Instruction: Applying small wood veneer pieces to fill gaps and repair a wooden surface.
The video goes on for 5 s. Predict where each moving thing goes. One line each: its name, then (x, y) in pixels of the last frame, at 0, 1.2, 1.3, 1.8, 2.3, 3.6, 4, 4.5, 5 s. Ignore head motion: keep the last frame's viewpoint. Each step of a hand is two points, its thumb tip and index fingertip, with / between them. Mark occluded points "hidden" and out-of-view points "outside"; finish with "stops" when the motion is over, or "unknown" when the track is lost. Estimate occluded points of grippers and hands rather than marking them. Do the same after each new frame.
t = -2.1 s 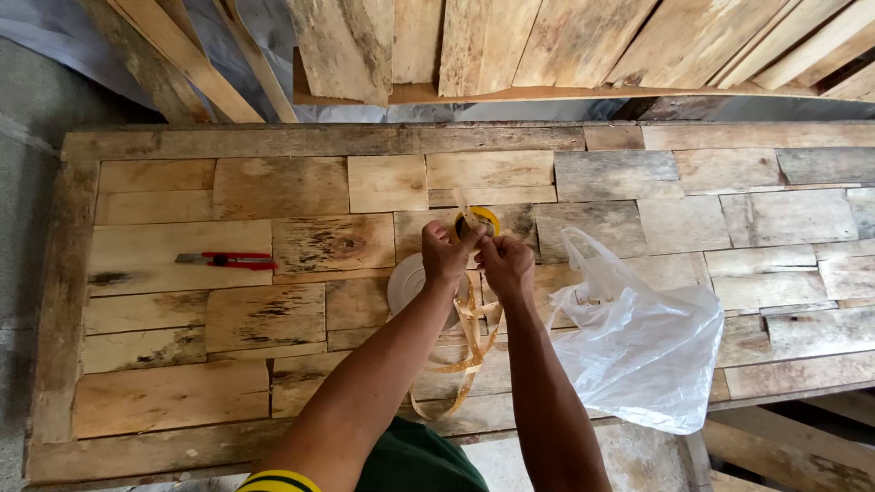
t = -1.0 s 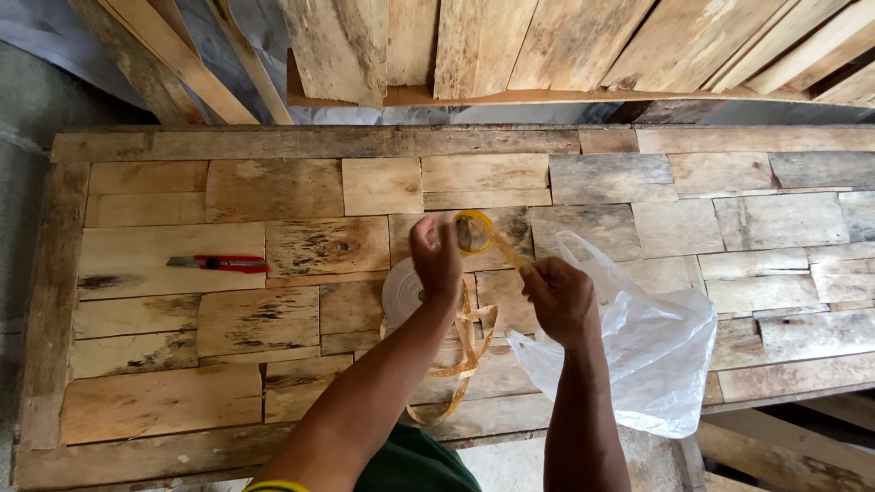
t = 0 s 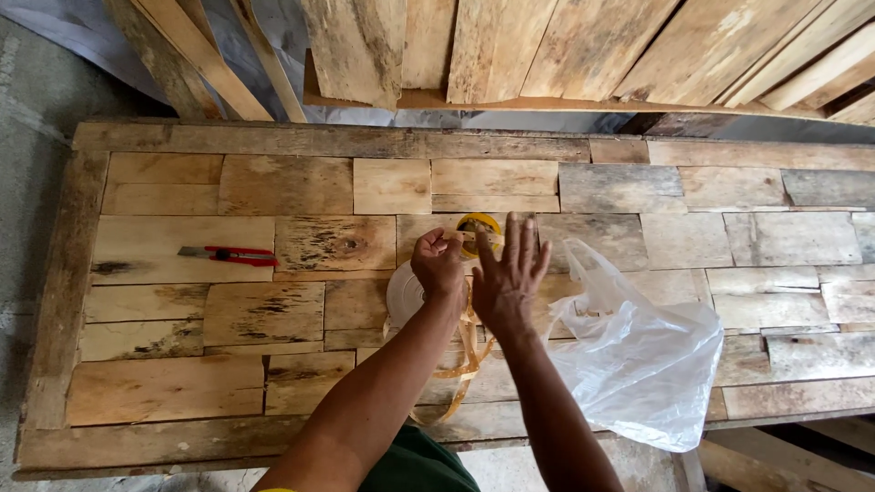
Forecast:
red utility knife: (231, 254) (231, 254) (231, 254) (231, 254) (231, 254) (194, 268) (210, 258) (335, 261) (309, 278)
strip of brown veneer tape: (465, 239) (410, 227) (385, 223) (183, 348) outside hidden hidden hidden hidden
left hand: (458, 236)/(444, 230) (373, 224)/(363, 221) (336, 220)/(322, 221) (196, 348)/(136, 305) (164, 447)/(96, 387) outside (29, 477)/(27, 478) (131, 413)/(128, 413) (174, 381)/(168, 382)
right hand: (475, 269)/(478, 228) (474, 257)/(473, 230) (477, 256)/(476, 229) (388, 294)/(388, 263) (145, 435)/(126, 403) (189, 290)/(177, 266) (214, 263)/(224, 254) (344, 270)/(361, 264) (258, 306)/(259, 295)

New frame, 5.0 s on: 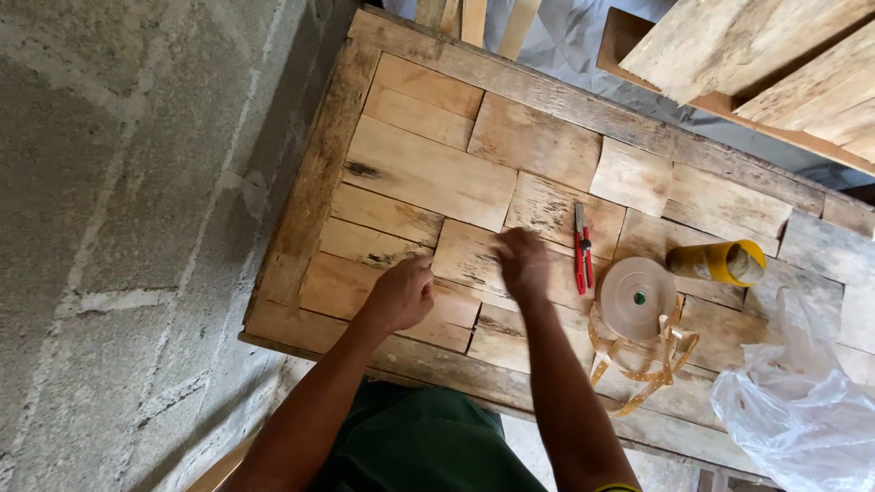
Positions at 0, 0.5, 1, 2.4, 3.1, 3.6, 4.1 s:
left hand: (426, 294)/(421, 293) (433, 282)/(430, 269) (430, 267)/(425, 263) (446, 226)/(445, 230) (450, 229)/(448, 230) (450, 229)/(441, 227) (447, 223)/(436, 227)
right hand: (494, 249)/(499, 239) (460, 247)/(459, 222) (460, 246)/(460, 221) (460, 240)/(452, 212) (455, 221)/(453, 218) (455, 218)/(453, 212) (455, 218)/(451, 209)

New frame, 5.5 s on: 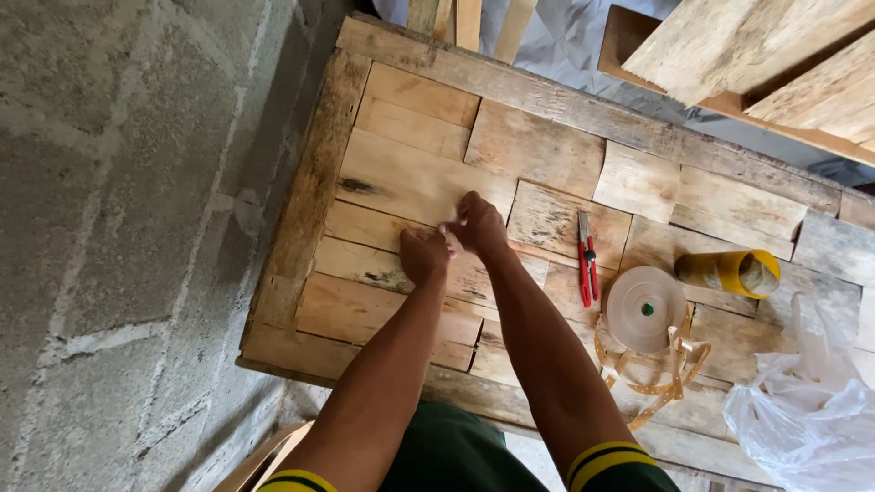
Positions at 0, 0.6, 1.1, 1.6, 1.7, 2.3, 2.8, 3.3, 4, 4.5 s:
red utility knife: (587, 260) (587, 260) (587, 260) (600, 257) (601, 258) (603, 254) (499, 232) (497, 232) (504, 236) (581, 264)
strip of brown veneer tape: (446, 241) (445, 236) (455, 237) (449, 268) (449, 270) (452, 239) (450, 238) (451, 240) (455, 233) (410, 273)
left hand: (441, 225)/(430, 235) (443, 224)/(430, 231) (439, 217)/(429, 227) (444, 227)/(437, 231) (447, 230)/(437, 233) (447, 231)/(437, 230) (452, 237)/(438, 231) (447, 235)/(438, 230) (445, 234)/(438, 229) (393, 265)/(373, 262)
right hand: (442, 219)/(461, 205) (442, 218)/(461, 207) (473, 218)/(472, 211) (584, 276)/(610, 267) (588, 275)/(610, 266) (599, 270)/(611, 256) (510, 240)/(506, 229) (507, 238)/(501, 229) (518, 241)/(509, 234) (576, 277)/(586, 275)

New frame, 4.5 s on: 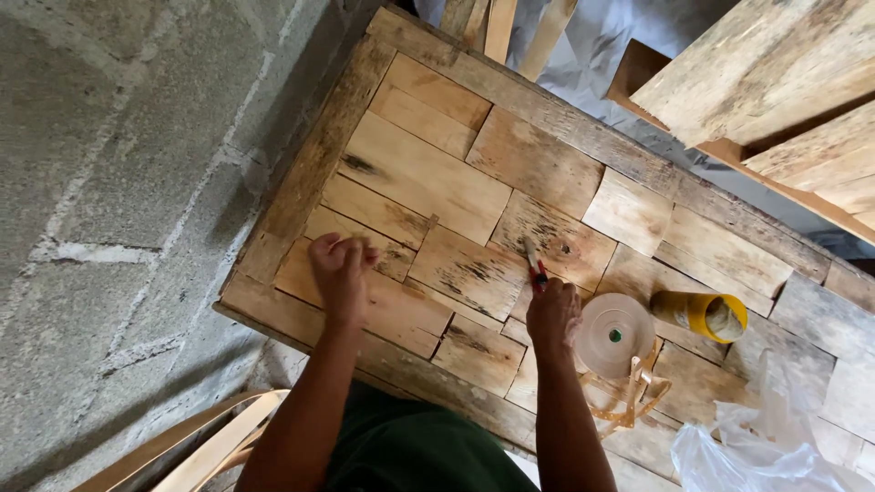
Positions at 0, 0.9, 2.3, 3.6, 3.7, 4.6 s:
red utility knife: (539, 273) (530, 288) stops
strip of brown veneer tape: (372, 251) (367, 321) hidden hidden hidden hidden
left hand: (356, 240)/(338, 234) (371, 321)/(361, 288) (394, 330)/(389, 326) (397, 310)/(395, 305) (399, 309)/(393, 311) (401, 306)/(396, 297)
right hand: (537, 288)/(548, 288) (377, 320)/(375, 314) (453, 317)/(447, 307) (501, 293)/(505, 287) (480, 305)/(485, 300) (458, 306)/(470, 300)

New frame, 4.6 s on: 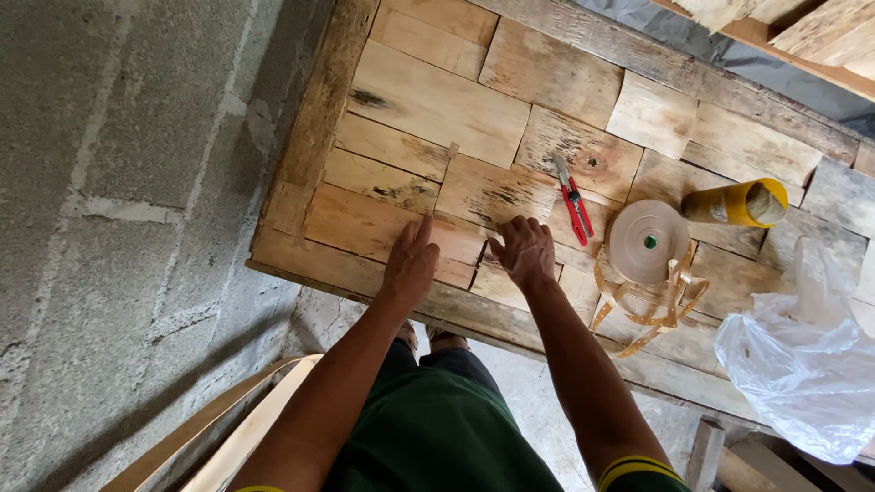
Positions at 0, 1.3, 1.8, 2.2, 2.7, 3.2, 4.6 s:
left hand: (434, 250)/(427, 241) (425, 253)/(428, 233) (421, 254)/(426, 235) (429, 256)/(430, 244) (447, 262)/(448, 251) (456, 253)/(457, 238) (367, 240)/(357, 235)
right hand: (492, 242)/(504, 234) (492, 239)/(494, 233) (488, 243)/(481, 232) (487, 251)/(482, 232) (487, 255)/(484, 229) (450, 215)/(452, 177) (448, 229)/(445, 218)

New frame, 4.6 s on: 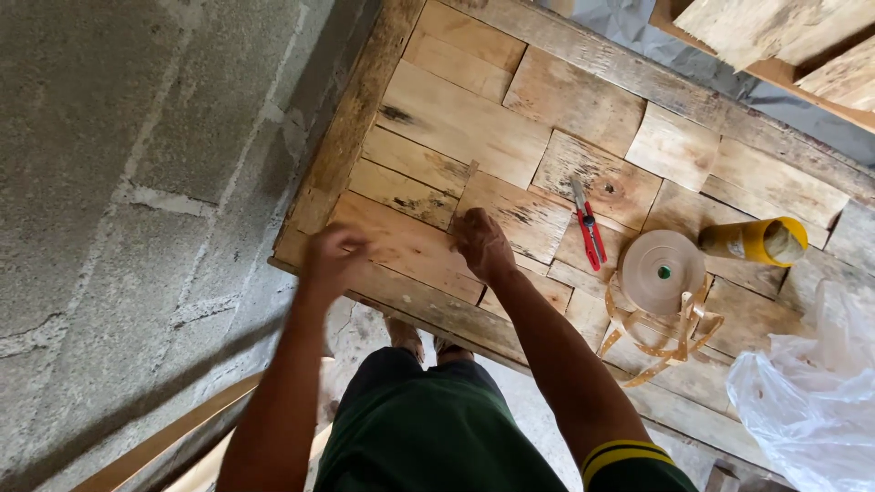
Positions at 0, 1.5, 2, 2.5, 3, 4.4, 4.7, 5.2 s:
strip of brown veneer tape: hidden (264, 257) (377, 252) (443, 249) (447, 236) (438, 235) stops
left hand: (378, 249)/(369, 244) (295, 290)/(241, 265) (354, 301)/(347, 306) (445, 240)/(436, 249) (439, 239)/(438, 239) (429, 225)/(413, 227) stops
right hand: (458, 244)/(455, 234) (451, 254)/(456, 220) (449, 252)/(455, 216) (455, 249)/(453, 225) (463, 235)/(458, 221) (467, 256)/(454, 244) (460, 241)/(456, 233) (461, 230)/(460, 203)

